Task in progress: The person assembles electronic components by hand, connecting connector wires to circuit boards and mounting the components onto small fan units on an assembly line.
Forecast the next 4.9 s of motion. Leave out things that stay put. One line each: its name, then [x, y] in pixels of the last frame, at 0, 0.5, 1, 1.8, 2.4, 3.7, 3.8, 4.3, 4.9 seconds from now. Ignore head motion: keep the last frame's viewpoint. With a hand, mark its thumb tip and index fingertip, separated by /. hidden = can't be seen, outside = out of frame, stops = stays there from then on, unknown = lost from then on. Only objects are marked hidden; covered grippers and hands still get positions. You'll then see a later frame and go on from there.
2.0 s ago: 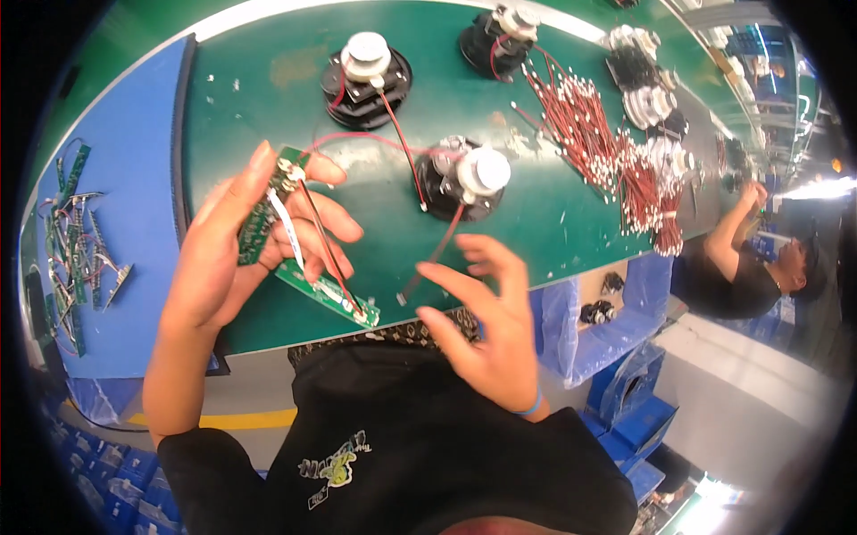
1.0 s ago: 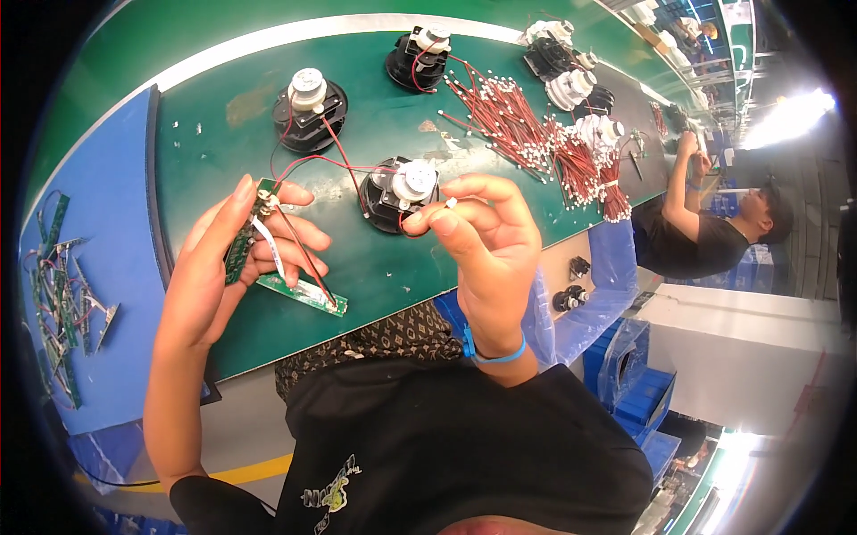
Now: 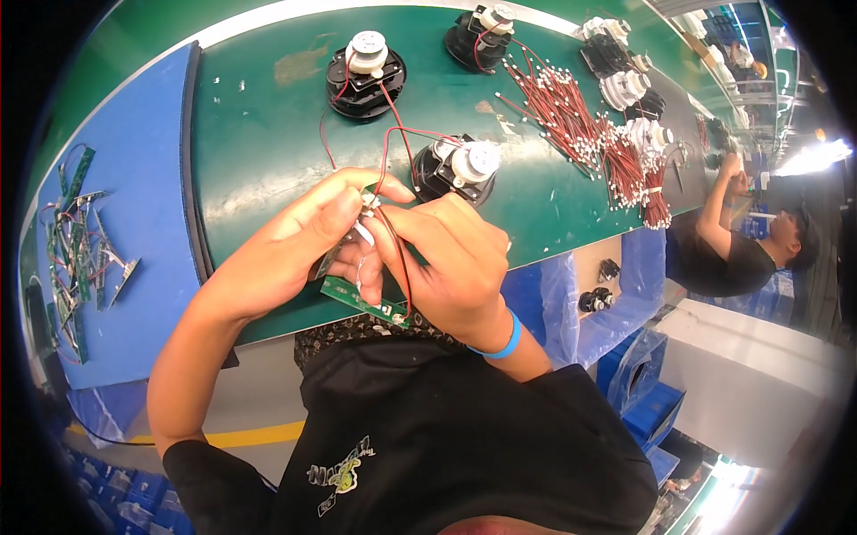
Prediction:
black fan unit with white motor: [455, 171] [457, 174] [459, 174] [459, 174] [397, 186] hidden hidden hidden hidden
green circuit board pair with wires: [345, 234] [358, 221] [356, 223] [345, 211] [222, 162] hidden hidden hidden hidden
left hand: [355, 183]/[402, 199] [360, 180]/[397, 184] [359, 183]/[396, 188] [359, 174]/[388, 184] [182, 134]/[245, 104] [57, 194]/[57, 186] [60, 179]/[56, 179] [88, 160]/[85, 144] unknown
right hand: [376, 225]/[386, 215] [374, 222]/[382, 213] [378, 217]/[384, 207] [369, 206]/[388, 211] [513, 94]/[527, 90] [455, 88]/[465, 85] [447, 85]/[456, 78] [437, 73]/[441, 54] [329, 111]/[323, 102]

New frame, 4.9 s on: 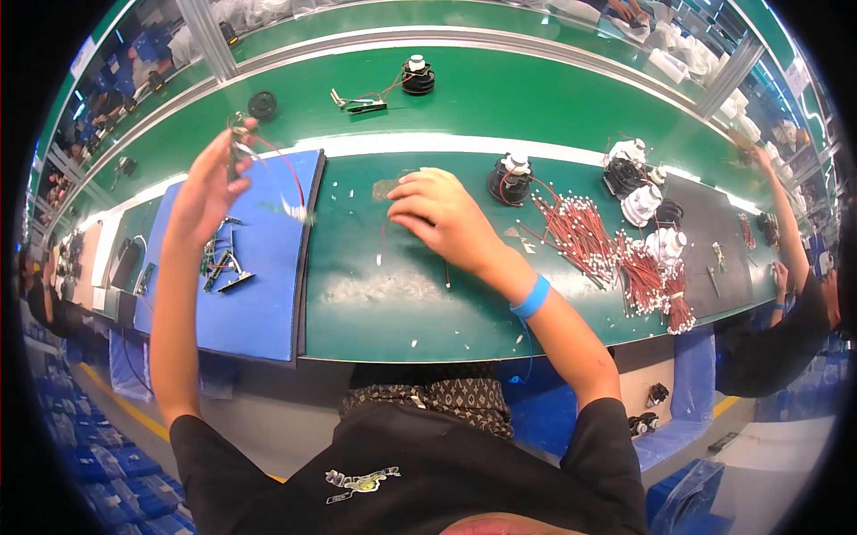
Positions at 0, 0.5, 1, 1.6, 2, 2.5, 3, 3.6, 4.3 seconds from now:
green circuit board pair with wires: [238, 150] [378, 211] [381, 238] [388, 258] [390, 264] [374, 274] [376, 248] [360, 223] [381, 257]
left hand: [221, 135]/[250, 124] [357, 200]/[386, 205] [376, 230]/[404, 239] [393, 248]/[408, 254] [393, 260]/[408, 258] [374, 269]/[384, 276] [372, 237]/[389, 250] [335, 207]/[374, 218] [374, 230]/[403, 232]
right hand: [401, 222]/[398, 215] [463, 162]/[449, 146] [455, 186]/[452, 179] [418, 256]/[417, 245] [420, 264]/[419, 255] [396, 266]/[400, 251] [478, 178]/[495, 181] [484, 173]/[484, 169] [409, 256]/[407, 244]

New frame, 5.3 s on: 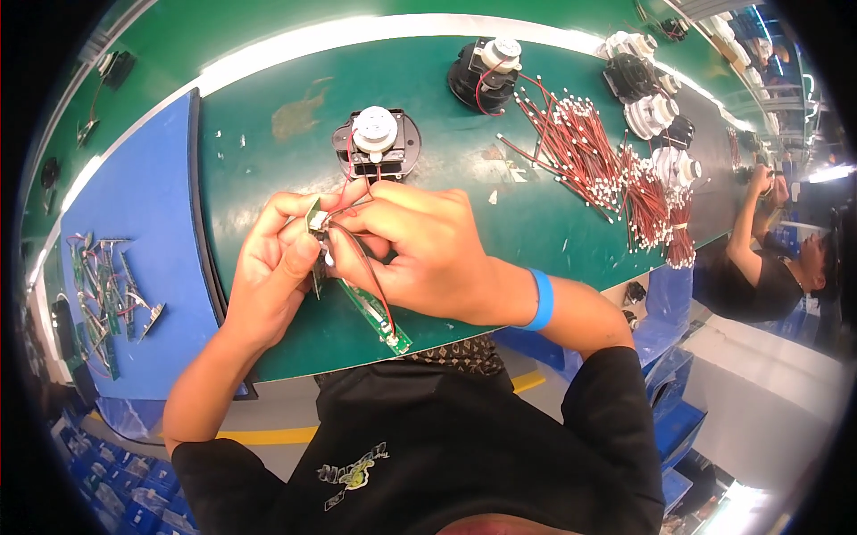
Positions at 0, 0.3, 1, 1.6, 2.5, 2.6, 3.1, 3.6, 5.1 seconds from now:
black fan unit with white motor: [378, 144] [378, 144] [378, 142] [206, 40] hidden hidden hidden hidden hidden
green circuit board pair with wires: [317, 245] [313, 248] [292, 208] hidden [57, 141] stops
black fan unit with white motor: [483, 74] [483, 74] [483, 74] [453, 87] [400, 105] [388, 99] [402, 97] [445, 106] [419, 96]
green circuit board pair with wires: hidden hidden hidden hidden hidden hidden [49, 237] [154, 210] [193, 162]
left hand: [306, 241]/[326, 205] [307, 242]/[321, 212] [275, 167]/[310, 146] outside [86, 243]/[96, 222] [81, 266]/[86, 238] [43, 221]/[42, 214] [116, 157]/[149, 126] [217, 145]/[181, 118]
right hand: [333, 242]/[342, 217] [338, 239]/[353, 226] [384, 189]/[369, 168] [461, 94]/[455, 31] [411, 137]/[391, 115] [388, 139]/[369, 116] [398, 120]/[398, 87] [458, 66]/[441, 38] [361, 175]/[361, 167]

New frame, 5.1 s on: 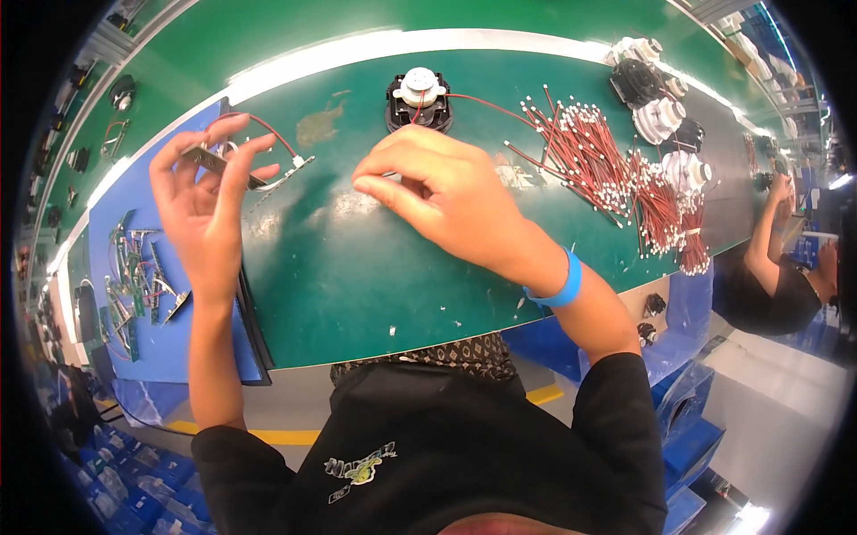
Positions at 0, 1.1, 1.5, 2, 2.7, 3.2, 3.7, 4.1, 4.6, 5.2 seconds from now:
black fan unit with white motor: [419, 102] [419, 102] [419, 102] [419, 102] [419, 102] [419, 102] [408, 109] [397, 120] [410, 129] [410, 121]
green circuit board pair with wires: [221, 165] [248, 189] [314, 215] [335, 228] [334, 246] [303, 217] [275, 203] [273, 205] [325, 225] [323, 217]
left hand: [242, 150]/[211, 126] [272, 179]/[261, 130] [311, 197]/[349, 176] [339, 205]/[367, 179] [343, 232]/[375, 211] [283, 182]/[338, 177] [242, 172]/[303, 134] [237, 175]/[300, 134] [299, 180]/[367, 176] [302, 179]/[366, 172]
right hand: [371, 179]/[372, 171] [375, 176]/[364, 162] [367, 193]/[364, 183] [368, 208]/[365, 197] [364, 223]/[350, 208] [444, 103]/[461, 42] [490, 64]/[485, 57] [453, 91]/[443, 68] [371, 212]/[365, 198] [371, 200]/[357, 189]

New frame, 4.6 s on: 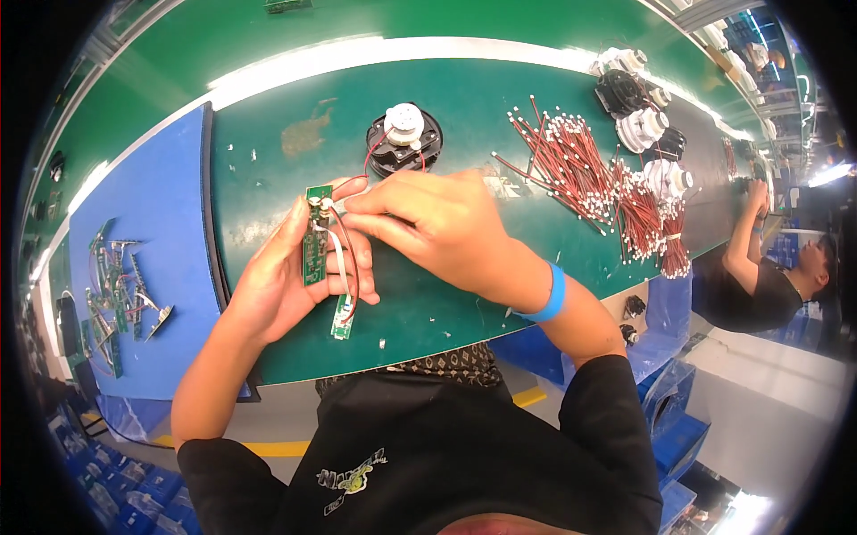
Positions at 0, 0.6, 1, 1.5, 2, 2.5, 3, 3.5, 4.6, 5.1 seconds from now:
black fan unit with white motor: [404, 139] [405, 131] [405, 131] [405, 131] [405, 131] [405, 131] [405, 131] [402, 98] [451, 14] [451, 14]
green circuit board pair with wires: [316, 235] [314, 227] [321, 232] [312, 236] [309, 231] [302, 238] [261, 229] [251, 50] hidden hidden
black fan unit with white motor: hidden hidden hidden hidden hidden hidden hidden [650, 346] [650, 346] [619, 331]
black fan unit with white motor: hidden hidden hidden hidden hidden hidden hidden [637, 351] [637, 351] [605, 342]
left hand: [291, 189]/[358, 186] [295, 188]/[358, 181] [307, 197]/[360, 183] [318, 209]/[356, 190] [318, 202]/[354, 181] [314, 212]/[350, 190] [290, 196]/[315, 172] outside/[328, 10] [415, 263]/[448, 205] [416, 276]/[444, 214]
right hand: [364, 223]/[359, 209] [364, 210]/[352, 199] [357, 220]/[353, 204] [360, 222]/[363, 219] [358, 221]/[353, 210] [356, 214]/[359, 208] [330, 207]/[330, 195] [330, 184]/[357, 189] [684, 276]/[690, 277] [612, 320]/[624, 332]

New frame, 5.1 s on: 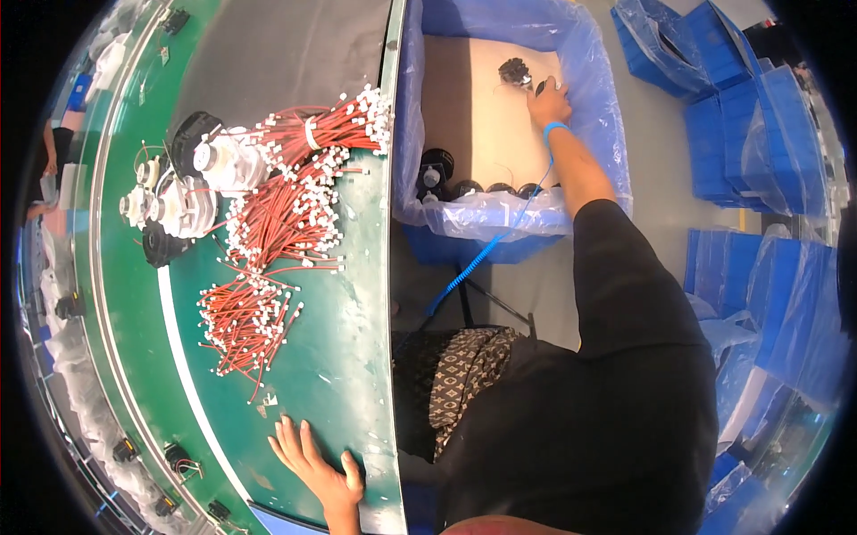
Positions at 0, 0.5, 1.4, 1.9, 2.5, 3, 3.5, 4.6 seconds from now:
black fan unit with white motor: hidden hidden hidden [522, 144] [255, 441] [249, 439] [231, 420] [229, 454]
black fan unit with white motor: [546, 88] [529, 123] [530, 154] [540, 83] [187, 485] [210, 468] [276, 436] [254, 436]
black fan unit with white motor: [543, 140] [536, 144] [550, 167] [571, 122] [253, 422] [248, 410] [322, 365] [294, 368]
left hand: [345, 451]/[301, 423] [342, 449]/[301, 421] [346, 437]/[308, 411] [335, 424]/[300, 403] [331, 427]/[243, 430] [281, 423]/[213, 417] [243, 409]/[209, 428] [239, 456]/[213, 463]
right hand: [528, 94]/[550, 80] [527, 113]/[530, 102] [515, 154]/[522, 152] [539, 72]/[544, 65] [168, 439]/[154, 407] [205, 455]/[194, 430] [288, 427]/[265, 411] [231, 343]/[222, 308]

